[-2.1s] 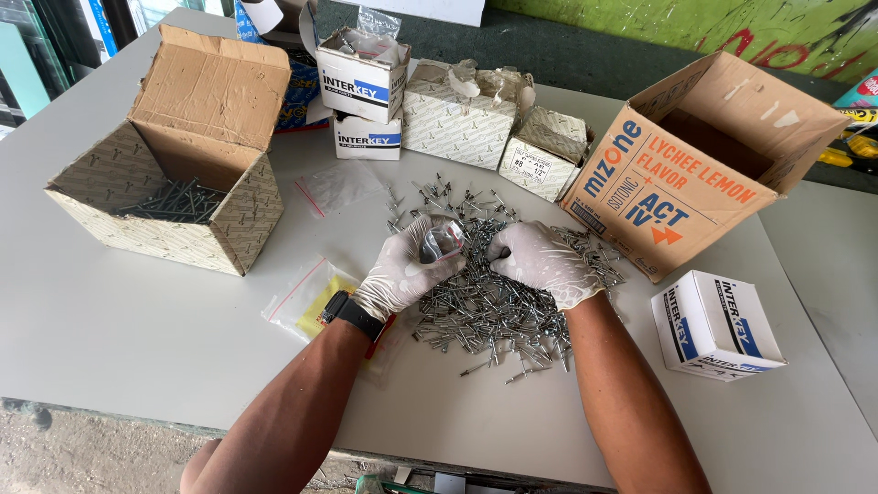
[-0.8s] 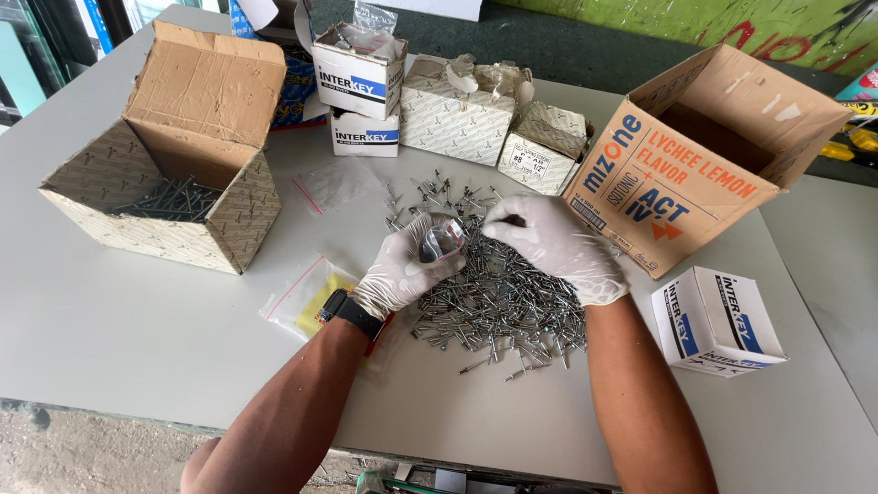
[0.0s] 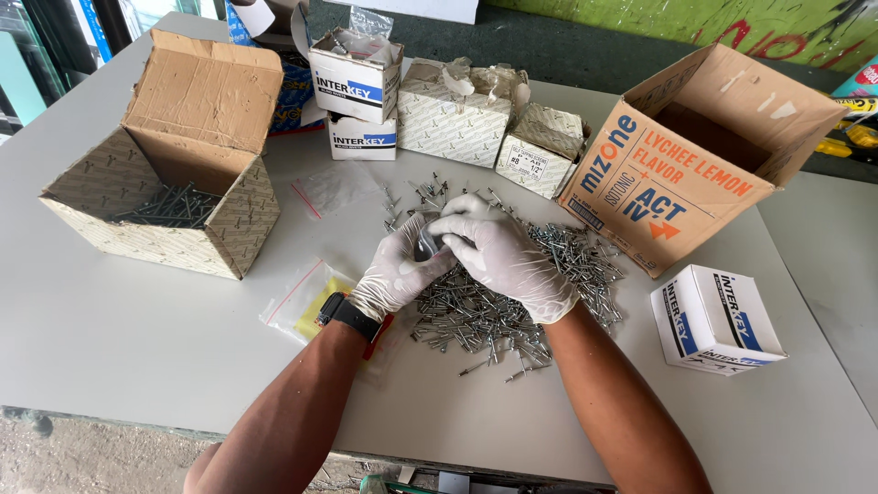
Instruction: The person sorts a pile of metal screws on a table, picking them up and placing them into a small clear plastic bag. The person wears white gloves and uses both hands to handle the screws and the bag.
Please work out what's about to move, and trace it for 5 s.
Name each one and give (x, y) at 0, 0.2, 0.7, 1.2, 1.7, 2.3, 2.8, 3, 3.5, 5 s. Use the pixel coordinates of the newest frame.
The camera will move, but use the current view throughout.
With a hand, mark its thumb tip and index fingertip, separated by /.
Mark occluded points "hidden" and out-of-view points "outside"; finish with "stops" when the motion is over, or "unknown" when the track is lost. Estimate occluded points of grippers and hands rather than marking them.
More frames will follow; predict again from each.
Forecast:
small clear zip bag with screws: (428, 242) (430, 240) (476, 216) (514, 174) (506, 179) (515, 176) stops
small clear zip bag: (329, 191) (329, 191) (329, 191) (329, 191) (329, 191) (314, 193) (351, 203) (380, 205) (440, 217) (440, 251)
empty clear zip bag: hidden hidden hidden hidden hidden hidden (357, 205) (354, 210) (348, 223) (348, 223)
left hand: (456, 253)/(446, 232) (465, 254)/(453, 232) (437, 229)/(417, 196) (441, 232)/(426, 204) (413, 215)/(410, 198) (372, 197)/(364, 174) (347, 224)/(344, 224) (379, 222)/(371, 218) (435, 211)/(445, 218) (447, 281)/(447, 221)
right hand: (449, 238)/(435, 233) (464, 246)/(437, 235) (481, 182)/(481, 184) (522, 160)/(523, 155) (516, 157)/(522, 147) (379, 338)/(380, 312) (447, 255)/(448, 255) (448, 256)/(446, 249) (460, 242)/(456, 231) (458, 243)/(452, 236)

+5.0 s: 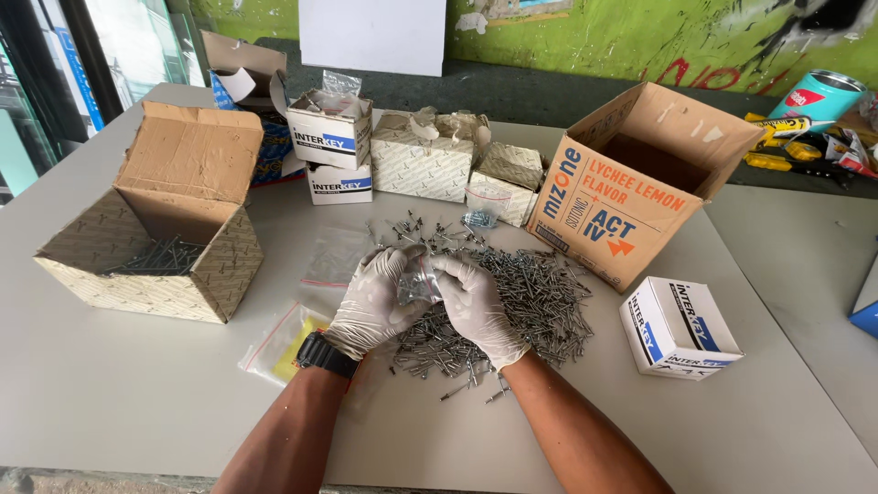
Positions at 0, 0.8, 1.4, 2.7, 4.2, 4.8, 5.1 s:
small clear zip bag: (418, 281) (413, 283) (364, 249) (362, 250) (385, 257) (402, 264) (392, 260)
left hand: (424, 308)/(419, 252) (428, 306)/(427, 271) (397, 258)/(365, 218) (399, 256)/(372, 224) (414, 271)/(399, 240) (424, 288)/(414, 249) (426, 274)/(413, 244)
right hand: (431, 271)/(425, 265) (412, 285)/(427, 284) (429, 238)/(428, 233) (421, 242)/(428, 233) (445, 257)/(444, 256) (425, 241)/(427, 247) (422, 277)/(420, 275)

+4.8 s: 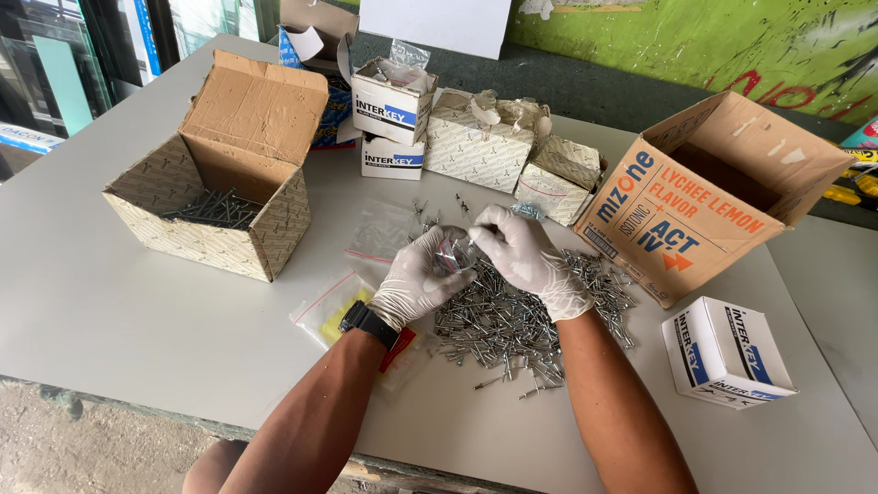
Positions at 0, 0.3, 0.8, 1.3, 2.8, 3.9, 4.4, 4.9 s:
small clear zip bag: (451, 250) (440, 245) (436, 242) (430, 237) (427, 235) (431, 237) (441, 245) (437, 243)
left hand: (470, 277)/(464, 236) (473, 263)/(463, 231) (460, 260)/(451, 225) (454, 253)/(440, 218) (452, 250)/(438, 219) (460, 254)/(446, 224) (466, 267)/(457, 231) (461, 260)/(452, 229)
right hand: (478, 229)/(479, 236) (471, 266)/(468, 264) (476, 254)/(475, 248) (453, 263)/(448, 256) (449, 268)/(450, 263) (472, 227)/(475, 225) (481, 277)/(477, 271) (483, 283)/(483, 277)

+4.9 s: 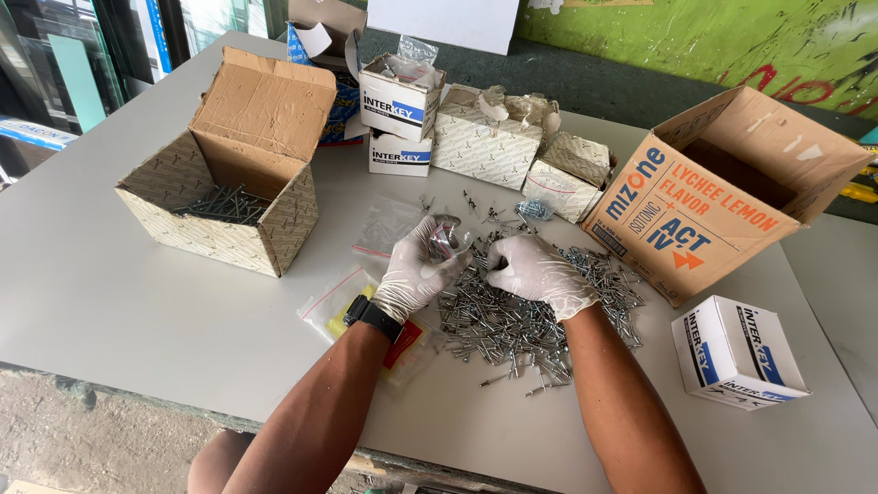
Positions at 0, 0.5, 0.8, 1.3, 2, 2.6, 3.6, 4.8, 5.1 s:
right hand: (490, 279)/(490, 273) (480, 280)/(475, 275) (489, 270)/(487, 266) (484, 274)/(478, 272) (481, 281)/(484, 276) (501, 261)/(492, 252) (475, 306)/(479, 297) (489, 289)/(487, 290) (468, 306)/(465, 298)

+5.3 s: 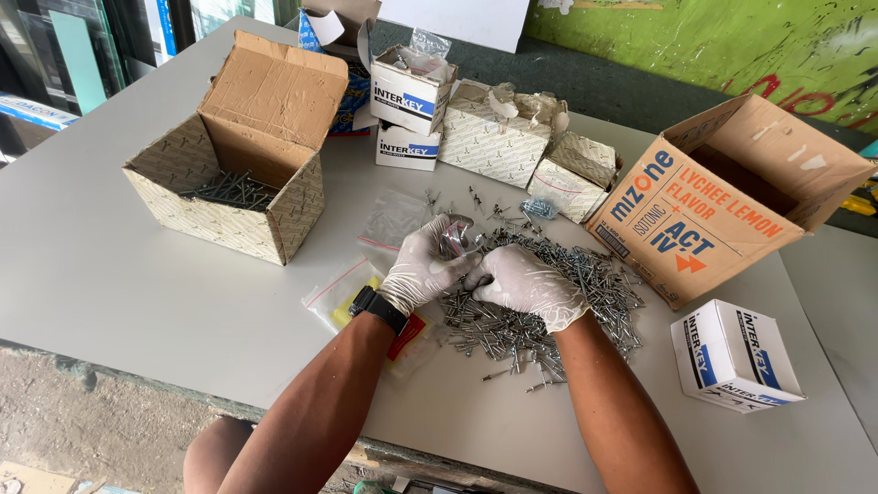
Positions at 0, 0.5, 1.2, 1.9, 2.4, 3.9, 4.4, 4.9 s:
right hand: (474, 293)/(467, 291) (474, 296)/(469, 294) (504, 278)/(503, 272) (477, 254)/(475, 249) (471, 296)/(473, 292) (501, 285)/(497, 282) (501, 285)/(496, 282) (499, 265)/(496, 263)

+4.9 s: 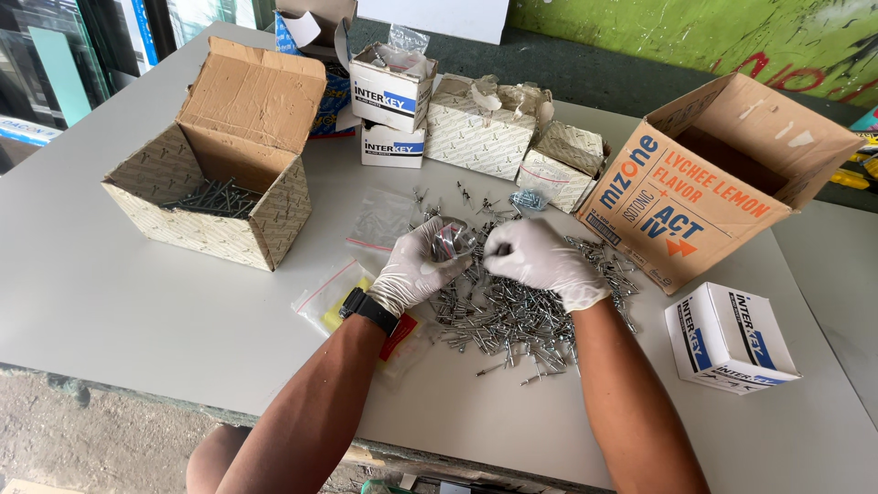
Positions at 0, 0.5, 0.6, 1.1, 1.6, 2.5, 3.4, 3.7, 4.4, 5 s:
small clear zip bag: (450, 240) (449, 241) (454, 242) (457, 249) (466, 258) (466, 259) (467, 259) (474, 258) (477, 259) (478, 266)
left hand: (468, 258)/(463, 231) (473, 261)/(467, 234) (477, 261)/(474, 236) (475, 265)/(475, 236) (482, 285)/(485, 246) (480, 266)/(472, 236) (478, 243)/(467, 232) (488, 233)/(478, 229) (493, 251)/(491, 240) (497, 278)/(495, 251)
right hand: (487, 260)/(485, 258) (470, 241)/(468, 237) (469, 278)/(469, 277) (465, 339)/(462, 336) (494, 261)/(489, 252) (504, 328)/(496, 325) (515, 339)/(509, 341) (512, 347)/(511, 342) (513, 343)/(504, 342) (525, 322)/(518, 316)

